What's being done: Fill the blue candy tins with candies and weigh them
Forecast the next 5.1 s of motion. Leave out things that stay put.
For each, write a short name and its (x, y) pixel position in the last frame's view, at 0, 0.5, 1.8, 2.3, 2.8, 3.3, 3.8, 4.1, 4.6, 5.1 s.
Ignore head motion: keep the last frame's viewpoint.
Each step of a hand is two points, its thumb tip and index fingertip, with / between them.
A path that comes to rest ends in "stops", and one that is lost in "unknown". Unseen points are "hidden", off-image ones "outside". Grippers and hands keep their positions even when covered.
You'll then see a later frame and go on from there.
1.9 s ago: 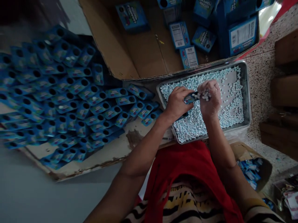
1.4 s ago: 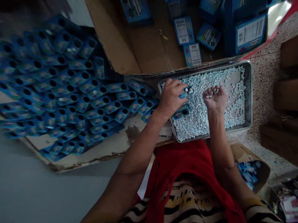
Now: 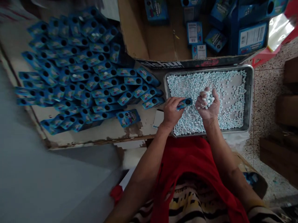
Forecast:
blue candy tin: (184, 103) (190, 103) (163, 107) (105, 130) (110, 127) stops
blue candy tin: (199, 52) (199, 52) (199, 52) (202, 61) (199, 34) (171, 33) (188, 96) (193, 113) (191, 121) (190, 118)
blue candy tin: (195, 33) (195, 33) (195, 33) (195, 33) (197, 13) (145, 21) (173, 94) (178, 95) (181, 109) (177, 106)
left hand: (184, 106)/(186, 100) (189, 106)/(192, 98) (164, 109)/(157, 104) (111, 126)/(97, 133) unknown
right hand: (215, 87)/(207, 91) (209, 84)/(206, 91) (211, 98)/(214, 98) (190, 58)/(204, 53) (189, 40)/(209, 22) (160, 61)/outside (178, 109)/(190, 85) (198, 118)/(192, 104) (192, 123)/(194, 110) (192, 115)/(191, 109)

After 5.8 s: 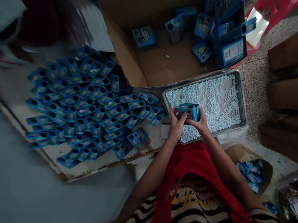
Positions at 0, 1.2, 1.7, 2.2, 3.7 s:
blue candy tin: (187, 114) (187, 105) (189, 109) (190, 114) (204, 105)
blue candy tin: (186, 107) (183, 100) (186, 103) (190, 108) (201, 99)
left hand: (186, 112)/(177, 106) (195, 106)/(190, 103) unknown
right hand: (185, 120)/(192, 109) (202, 116)/(210, 112) (204, 106)/(201, 102) (220, 106)/(213, 106) (214, 100)/(210, 99)

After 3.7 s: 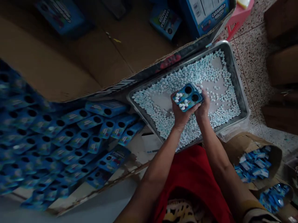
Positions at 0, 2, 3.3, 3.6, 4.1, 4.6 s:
blue candy tin: (190, 102) (183, 121) hidden (165, 115) (161, 114) (158, 114)
blue candy tin: (184, 94) (183, 110) hidden (161, 107) (159, 107) (159, 106)
left hand: (201, 105)/(184, 93) (190, 124)/(181, 105) unknown
right hand: (201, 91)/(198, 91) (198, 86)/(194, 90) (201, 110)/(201, 104) (184, 121)/(184, 108) (194, 108)/(195, 107) (181, 106)/(176, 86)

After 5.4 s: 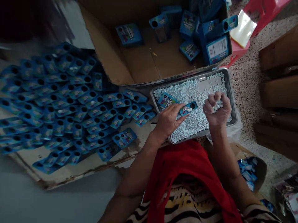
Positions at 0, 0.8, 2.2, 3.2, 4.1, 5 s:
blue candy tin: (188, 109) (181, 114) (116, 141) stops
blue candy tin: (167, 101) (167, 101) (167, 116) (176, 113) (132, 144) (132, 144)
blue candy tin: (189, 50) (189, 50) (189, 50) (189, 50) (188, 49) (171, 49)
left hand: (188, 115)/(186, 105) (180, 117)/(178, 111) (170, 117)/(166, 111) (172, 119)/(173, 111) (131, 136)/(115, 136) (166, 35)/(159, 24)
right hand: (221, 92)/(215, 102) (201, 110)/(202, 110) (185, 117)/(186, 108) (194, 111)/(191, 108) (189, 56)/(192, 47) (170, 60)/(173, 15)

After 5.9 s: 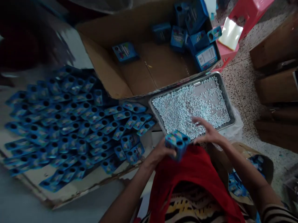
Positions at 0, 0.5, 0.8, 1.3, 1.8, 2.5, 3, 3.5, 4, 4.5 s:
blue candy tin: (182, 141) (172, 120) (182, 116) (176, 114) (177, 116) (176, 110) (190, 116) (179, 121) (177, 120) (173, 117)
blue candy tin: (173, 144) (167, 115) (179, 109) (174, 107) (175, 111) (173, 104) (191, 108) (178, 114) (176, 113) (173, 110)
left hand: (177, 153)/(177, 138) (176, 118)/(173, 117) (182, 115)/(183, 113) (183, 118)/(168, 106) (185, 119)/(173, 106) (182, 115)/(171, 101) (193, 121)/(187, 104) (185, 124)/(175, 110) (184, 123)/(174, 109) (182, 120)/(170, 110)
right hand: (192, 142)/(190, 123) (197, 116)/(201, 111) (194, 115)/(194, 108) (203, 107)/(197, 105) (195, 104)/(186, 104) (206, 100)/(207, 95) (200, 102)/(197, 102) (201, 108)/(196, 109) (185, 110)/(176, 110) (184, 121)/(182, 114)

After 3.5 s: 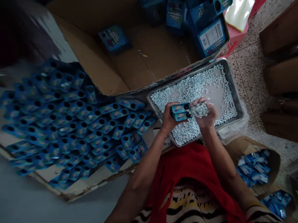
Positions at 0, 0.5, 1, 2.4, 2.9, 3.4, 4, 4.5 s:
blue candy tin: (182, 116) (180, 115) (176, 111) (182, 115) (183, 120) (179, 116) (170, 127) (169, 132)
blue candy tin: (180, 108) (178, 108) (174, 104) (178, 109) (180, 114) (176, 108) (167, 118) (165, 123)
left hand: (188, 119)/(177, 105) (187, 118)/(176, 103) (185, 115)/(171, 104) (186, 118)/(175, 108) (188, 123)/(179, 111) (186, 121)/(172, 105) (177, 132)/(163, 116) (177, 136)/(162, 120)
right hand: (207, 101)/(202, 102) (188, 105)/(178, 105) (188, 117)/(185, 109) (205, 95)/(202, 96) (192, 102)/(183, 107) (201, 106)/(201, 102) (190, 104)/(190, 99) (193, 118)/(195, 117)

